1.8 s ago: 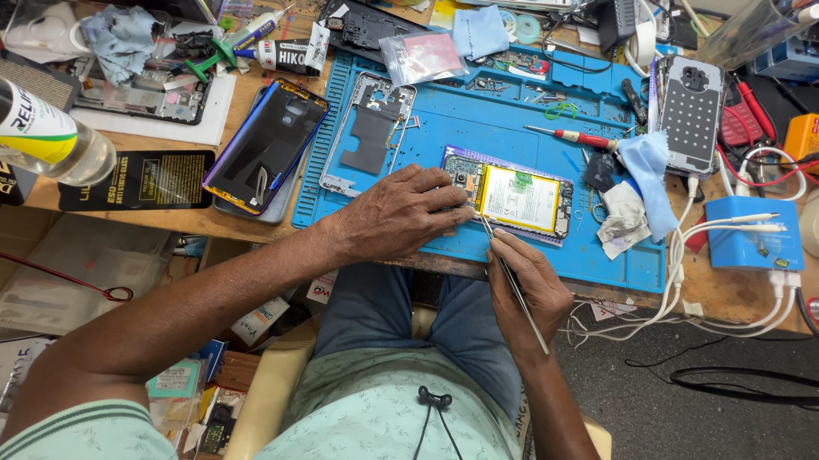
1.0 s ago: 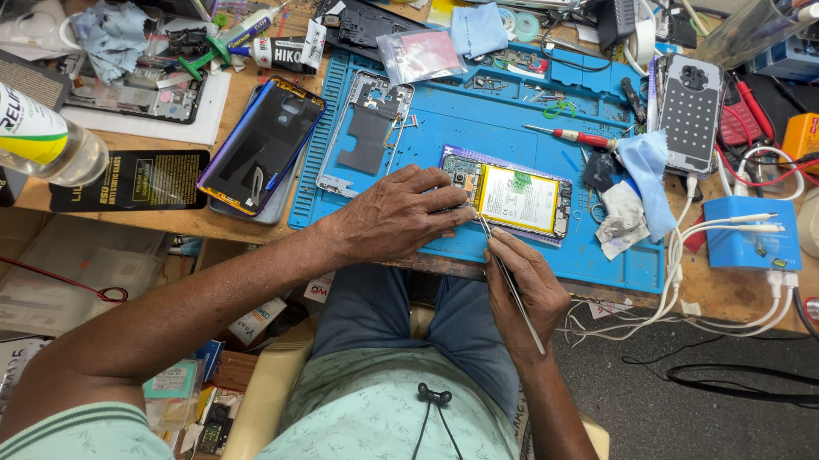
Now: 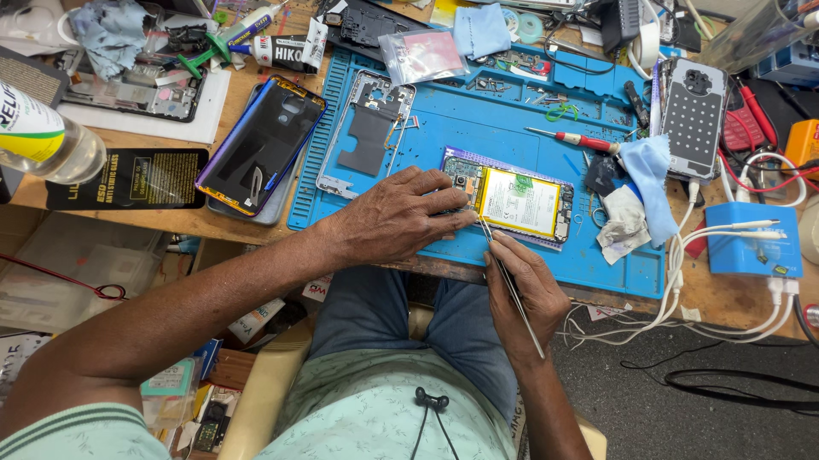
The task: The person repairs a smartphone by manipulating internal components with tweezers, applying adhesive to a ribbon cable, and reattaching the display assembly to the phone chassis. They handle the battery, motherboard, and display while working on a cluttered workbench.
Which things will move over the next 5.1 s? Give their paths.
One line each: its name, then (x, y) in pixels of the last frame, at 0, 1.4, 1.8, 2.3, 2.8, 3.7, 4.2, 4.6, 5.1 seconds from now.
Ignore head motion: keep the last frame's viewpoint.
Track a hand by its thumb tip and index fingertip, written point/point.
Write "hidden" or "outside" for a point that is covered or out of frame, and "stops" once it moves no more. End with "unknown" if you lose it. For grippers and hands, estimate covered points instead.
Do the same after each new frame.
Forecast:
metal tweezers: (513, 290) (501, 291) (499, 290) (492, 290) (545, 329) (680, 264) stops
open smartphone with yellow-edged battery: (509, 201) (508, 199) (507, 199) (507, 199) (511, 199) (518, 218) stops
black and white glue tube: (289, 51) (289, 51) (289, 51) (289, 51) (289, 51) (289, 51) (289, 51) (306, 44) (456, 149)
left hand: (447, 243)/(472, 215) (439, 246)/(461, 214) (439, 246)/(463, 215) (433, 234)/(457, 209) (437, 223)/(457, 193) (327, 134)/(331, 110) (159, 83)/(162, 70) (314, 76)/(318, 26) (476, 171)/(480, 144)
right hand: (486, 258)/(494, 242) (480, 263)/(477, 250) (478, 261)/(475, 250) (472, 262)/(469, 253) (499, 311)/(508, 297) (579, 259)/(591, 231) (547, 212)/(556, 196) (586, 231)/(594, 221) (550, 288)/(569, 248)

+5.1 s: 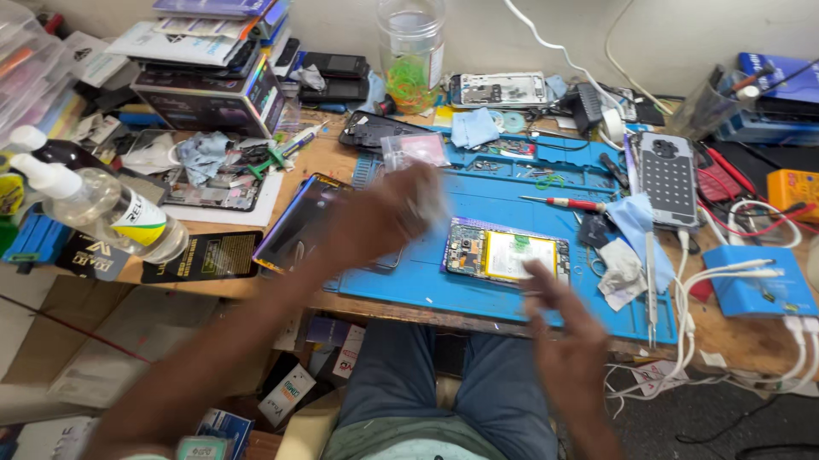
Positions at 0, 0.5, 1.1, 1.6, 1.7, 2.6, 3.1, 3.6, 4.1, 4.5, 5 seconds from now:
open smartphone with yellow-edged battery: (507, 256) (507, 256) (507, 256) (507, 256) (507, 256) (479, 247) (472, 245) stops
black and white glue tube: (429, 198) (480, 342) (528, 366) (604, 328) (610, 340) (530, 252) (518, 250) (510, 248) stops
small blue glue cap: hidden hidden (480, 336) (464, 168) (463, 170) (452, 193) stops
left hand: (447, 213)/(445, 192) (480, 366)/(485, 316) (485, 342)/(469, 337) (477, 197)/(466, 179) (459, 235)/(461, 199) (459, 258)/(453, 239) stops
right hand: (528, 306)/(536, 269) (498, 337)/(515, 291) (537, 381)/(544, 356) (609, 339)/(617, 319) (614, 350)/(622, 332) (526, 256)/(535, 234) (511, 255)/(521, 233) (503, 252)/(514, 230) stops

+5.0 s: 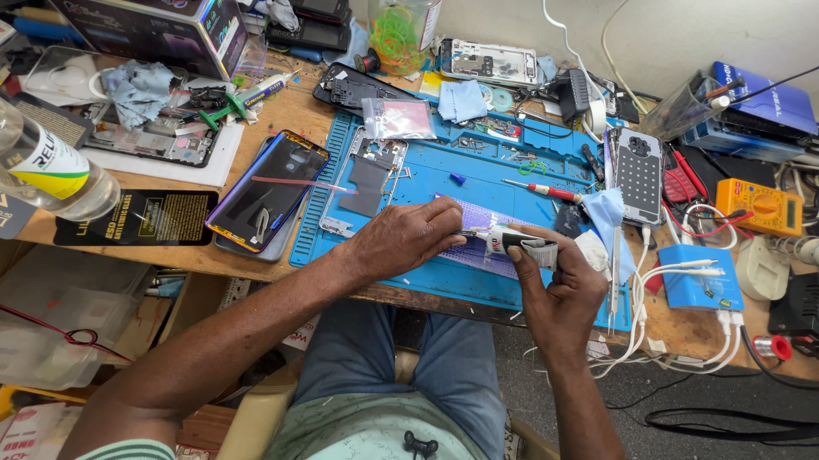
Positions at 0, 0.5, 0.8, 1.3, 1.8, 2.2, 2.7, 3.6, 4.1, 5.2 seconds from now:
black and white glue tube: (520, 244) (525, 243) (530, 244) (530, 244) (544, 244) (543, 245) (542, 245) (549, 246) (549, 245) (539, 244)
right hand: (514, 249)/(527, 228) (517, 247)/(530, 228) (525, 248)/(537, 228) (523, 246)/(536, 228) (535, 247)/(549, 230) (534, 247)/(548, 231) (535, 249)/(550, 234) (540, 245)/(556, 231) (544, 247)/(558, 233) (531, 245)/(544, 230)

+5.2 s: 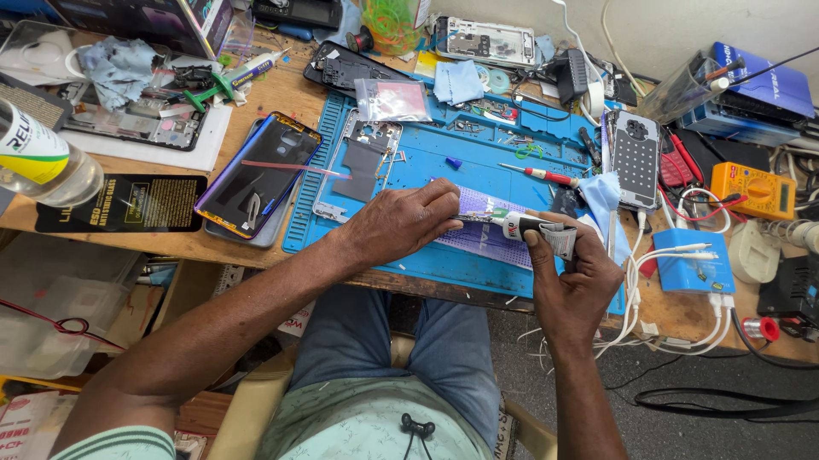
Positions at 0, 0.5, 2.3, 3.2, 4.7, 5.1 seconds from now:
open smartphone with yellow-edged battery: (475, 217) (472, 217) (498, 221) stops
black and white glue tube: (537, 231) (524, 229) hidden (568, 289) (583, 290) (580, 292)
small blue glue cap: (454, 162) (454, 162) (454, 162) (454, 162) (516, 256) (514, 256)
left hand: (460, 228)/(449, 212) (460, 229)/(450, 212) (264, 134)/(279, 123) (238, 122)/(231, 112) (516, 264)/(525, 253) (514, 264)/(522, 255)

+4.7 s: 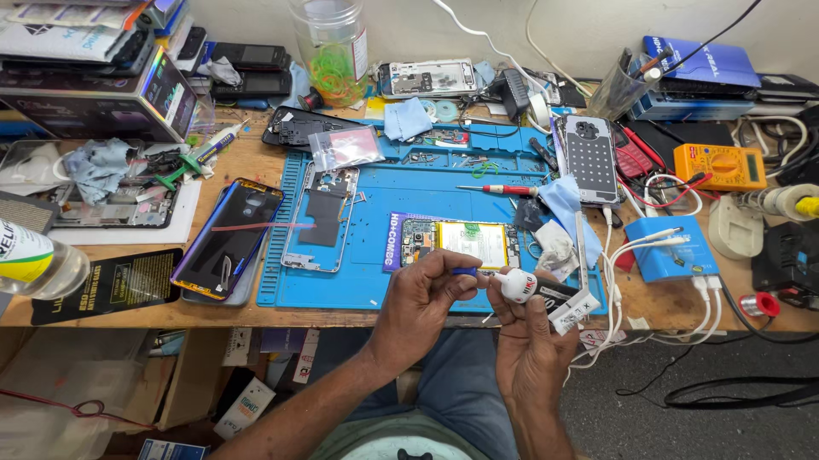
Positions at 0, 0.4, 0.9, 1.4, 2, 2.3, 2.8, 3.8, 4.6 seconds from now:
black and white glue tube: (546, 294) (544, 296) (541, 298) (540, 301) (531, 298) (530, 297) (506, 289) (192, 187) (188, 190)
small blue glue cap: (465, 271) (463, 272) (464, 273) (461, 274) (454, 277) (448, 277) (340, 255) (165, 219) (156, 218)
left hand: (471, 278)/(480, 267) (469, 279)/(477, 269) (469, 281)/(477, 270) (461, 281)/(468, 267) (458, 283)/(461, 270) (457, 283)/(463, 269) (460, 282)/(469, 268) (275, 213)/(261, 177) (425, 251)/(431, 231)
right hand: (536, 298)/(538, 274) (532, 300)/(532, 276) (529, 300)/(533, 277) (526, 303)/(535, 279) (520, 298)/(525, 272) (518, 300)/(524, 273) (494, 307)/(508, 284) (470, 281)/(463, 224) (463, 262)/(463, 232)

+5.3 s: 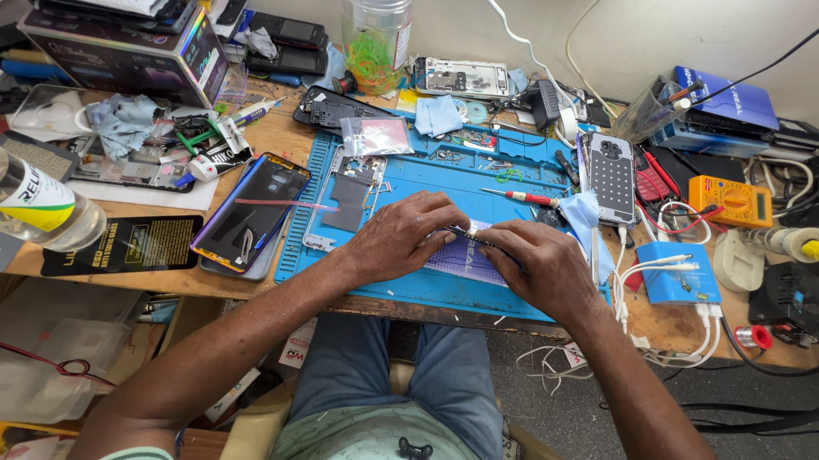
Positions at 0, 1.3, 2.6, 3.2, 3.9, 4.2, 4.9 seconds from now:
left hand: (451, 240)/(464, 227) (434, 233)/(465, 223) (437, 234)/(461, 223) (434, 234)/(465, 226) (438, 235)/(464, 228) (434, 236)/(464, 228) (446, 237)/(459, 225)
right hand: (486, 253)/(480, 233) (485, 234)/(481, 226) (486, 232)/(483, 224) (487, 233)/(481, 225) (488, 234)/(480, 225) (501, 236)/(492, 228) (500, 246)/(501, 237)

